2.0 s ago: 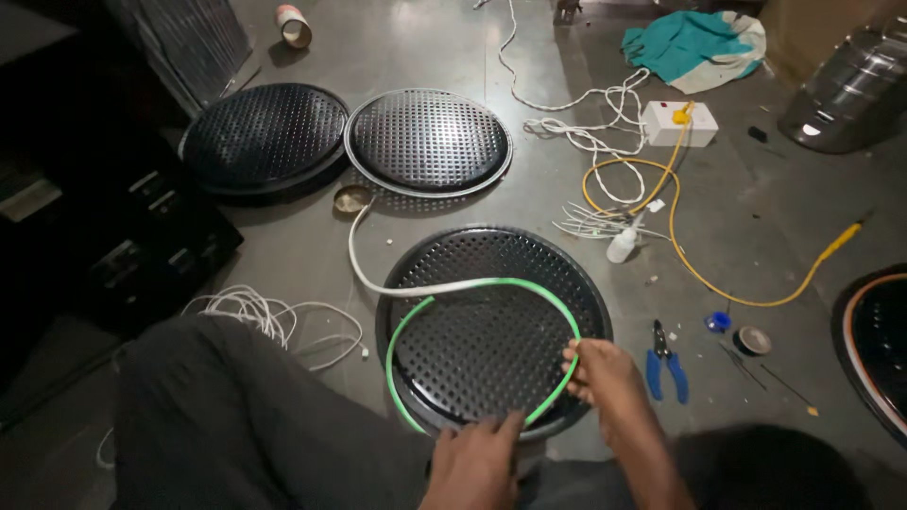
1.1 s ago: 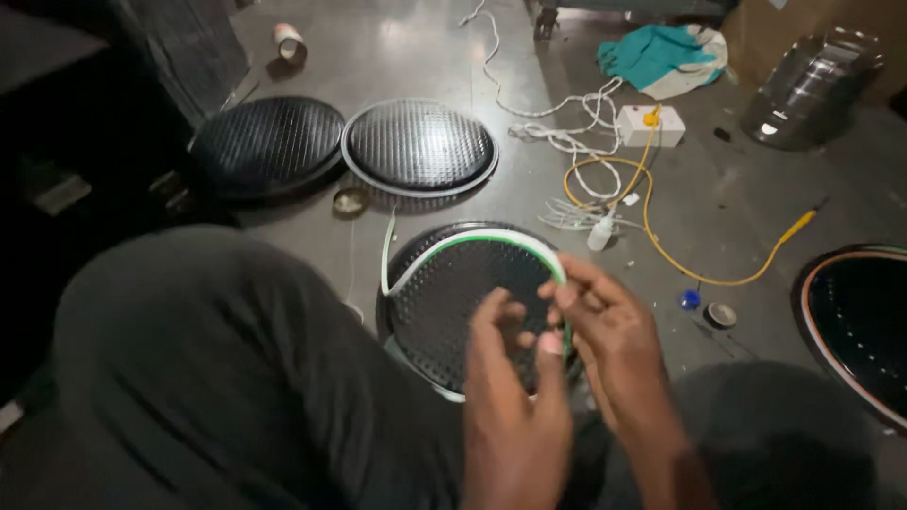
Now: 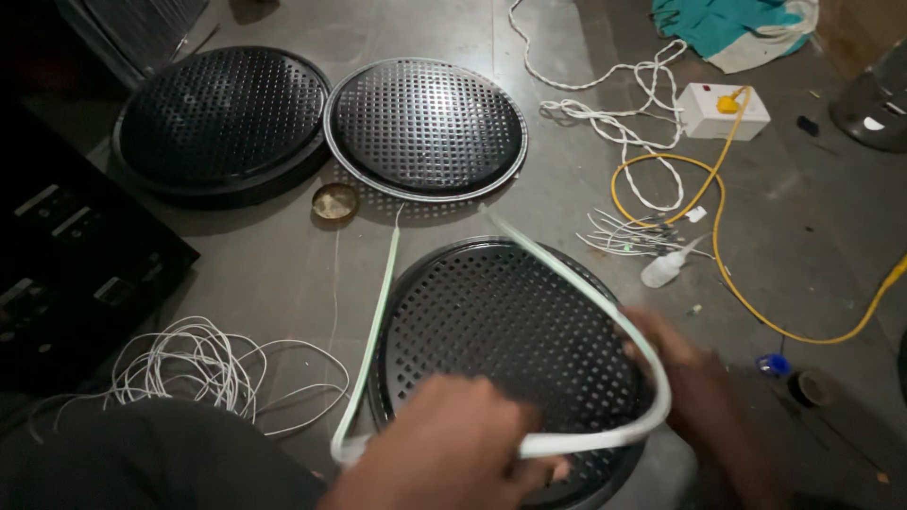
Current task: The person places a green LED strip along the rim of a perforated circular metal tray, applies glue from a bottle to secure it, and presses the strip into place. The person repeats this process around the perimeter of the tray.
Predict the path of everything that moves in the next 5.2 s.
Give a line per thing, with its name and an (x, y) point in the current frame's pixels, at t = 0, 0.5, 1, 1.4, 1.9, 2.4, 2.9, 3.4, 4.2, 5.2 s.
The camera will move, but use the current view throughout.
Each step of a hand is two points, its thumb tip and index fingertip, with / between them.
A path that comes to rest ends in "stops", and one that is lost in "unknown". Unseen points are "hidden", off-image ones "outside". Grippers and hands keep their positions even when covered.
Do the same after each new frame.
green and white LED strip: (609, 439) (583, 386) (567, 242) (552, 115) (595, 280) (602, 284) (641, 343) (637, 332) (643, 377) (651, 378)
black perforated round tray: (510, 366) (510, 366) (510, 366) (510, 366) (510, 366) (508, 368) (492, 364) (492, 363) (488, 389) (509, 389)
left hand: (542, 480)/(493, 467) (574, 406)/(552, 407) (303, 229)/(295, 214) (273, 145)/(258, 156) (410, 268)/(396, 267) (410, 301)/(386, 280) (458, 233)/(454, 212) (432, 296)/(365, 272) (458, 241)/(456, 245) (469, 300)/(451, 254)
right hand: (625, 348)/(625, 318) (630, 336)/(609, 346) (822, 294)/(781, 331) (724, 324)/(697, 344) (623, 378)/(634, 394) (622, 369)/(656, 383) (540, 449)/(567, 492) (617, 358)/(652, 376) (521, 470)/outside (641, 445)/(655, 472)

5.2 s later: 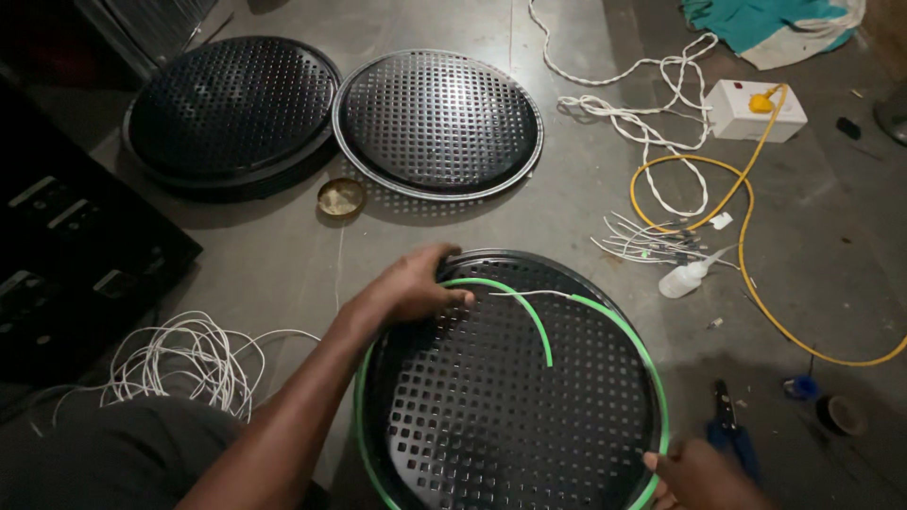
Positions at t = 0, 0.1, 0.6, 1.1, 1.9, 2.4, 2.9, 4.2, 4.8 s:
green and white LED strip: (659, 390) (663, 388) (643, 356) (649, 368) (637, 339) (588, 282) (590, 284) (567, 267) (612, 308)
black perforated round tray: (510, 394) (513, 392) (513, 387) (511, 388) (515, 390) (520, 377) (517, 371) stops
left hand: (471, 302)/(454, 253) (456, 295)/(440, 261) (417, 297)/(405, 278) (405, 314)/(380, 299) (409, 293)/(394, 280) (443, 272)/(417, 265) (405, 264)/(390, 266) (460, 256)/(477, 231) (520, 256)/(529, 252)
right hand: (647, 457)/(661, 486) (655, 442)/(669, 472) (658, 401)/(667, 404) (654, 426)/(662, 420) (646, 377)/(662, 373) (607, 303)/(619, 290) (621, 306)/(613, 295) (601, 287)/(592, 273) (637, 363)/(650, 339)

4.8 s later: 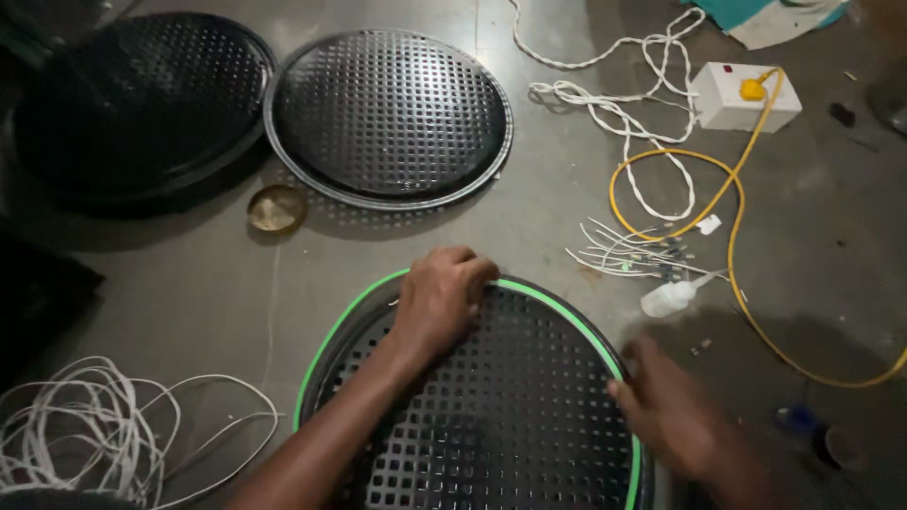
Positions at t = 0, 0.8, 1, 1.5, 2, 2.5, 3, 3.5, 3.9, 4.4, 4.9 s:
green and white LED strip: (588, 334) (581, 321) (563, 309) (559, 308) (561, 311) (551, 304) (552, 305) (580, 326) (576, 322) (575, 321) (556, 309)
small white glue bottle: (669, 297) (669, 297) (669, 297) (669, 297) (669, 297) (669, 297) (669, 297) (675, 299) (679, 283) (620, 314) (577, 303)
left hand: (483, 281)/(493, 275) (460, 286)/(484, 272) (463, 284)/(486, 271) (467, 277)/(486, 271) stops
right hand: (615, 390)/(630, 362) (616, 367)/(618, 337) (604, 348)/(591, 318) (612, 352)/(592, 322) (608, 353)/(593, 325) (597, 359)/(572, 307) (595, 349)/(575, 312) (663, 319)/(697, 303) (662, 290)/(667, 275) (617, 334)/(620, 296) (584, 320)/(581, 287)

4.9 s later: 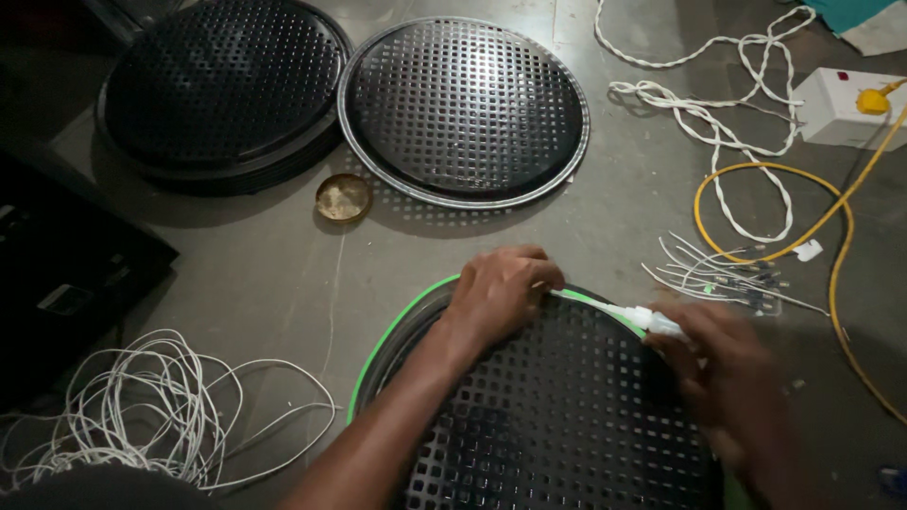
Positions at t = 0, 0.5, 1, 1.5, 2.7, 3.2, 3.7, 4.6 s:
green and white LED strip: (632, 327) (619, 320) (649, 342) (666, 357) (633, 330) (610, 315) stops
small white glue bottle: (659, 324) (639, 316) (688, 328) (771, 340) (760, 339) stops
right hand: (662, 341)/(660, 306) (662, 340)/(653, 297) (679, 342)/(685, 305) (762, 342)/(795, 335) (674, 358)/(661, 322) (660, 364)/(626, 319) stops

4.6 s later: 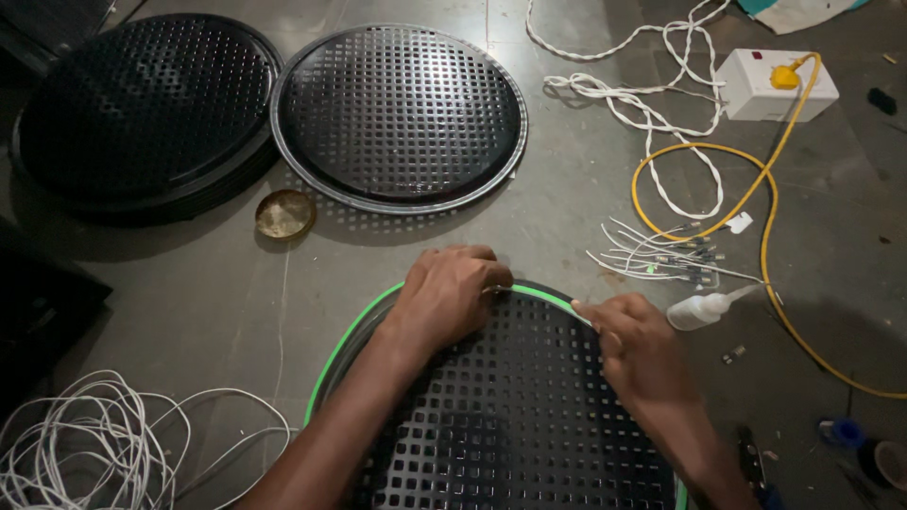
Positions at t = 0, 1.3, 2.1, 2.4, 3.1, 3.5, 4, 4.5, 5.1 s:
green and white LED strip: (560, 305) (572, 310) (651, 383) (665, 410) (657, 396) (660, 401) (661, 409) (678, 442) (678, 436)
left hand: (483, 289)/(505, 284) (496, 295)/(514, 284) (414, 282)/(386, 264) (390, 306)/(376, 290) (383, 297)/(368, 288) (453, 273)/(429, 260) (388, 256)/(389, 251) (337, 280)/(358, 259) (342, 203)/(345, 188)
right hand: (612, 339)/(580, 304) (601, 326)/(586, 307) (680, 417)/(688, 411) outside/(671, 499) (645, 499)/(664, 496) (646, 481)/(660, 471) (644, 482)/(654, 477) (656, 481)/(678, 476) (657, 477)/(673, 474)

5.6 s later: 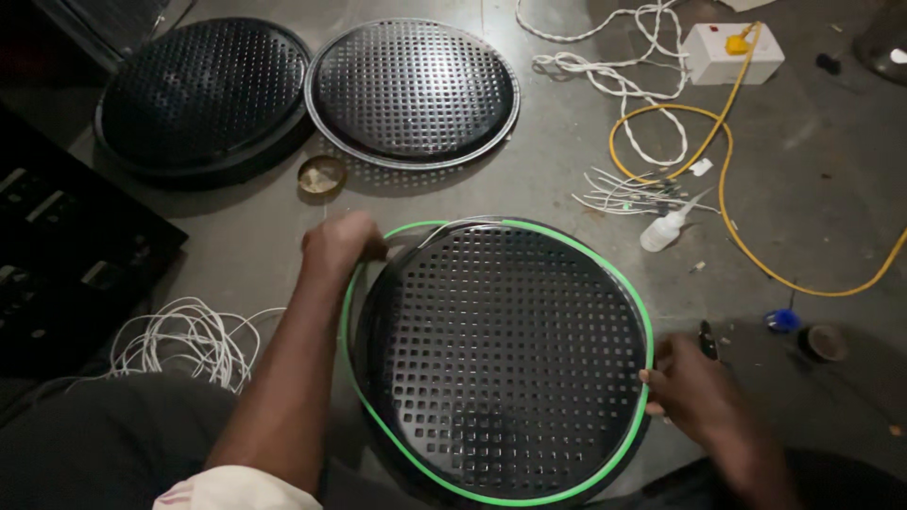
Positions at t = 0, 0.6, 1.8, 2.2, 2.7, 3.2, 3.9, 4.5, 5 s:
left hand: (385, 249)/(372, 240) (381, 251)/(368, 243) (369, 227)/(357, 216) (375, 262)/(364, 253) (386, 244)/(376, 234) (398, 251)/(390, 243) (467, 214)/(464, 214) (471, 218)/(480, 204) (473, 237)/(459, 222)
right hand: (638, 370)/(652, 361) (642, 373)/(656, 372) (647, 378)/(656, 381) stops

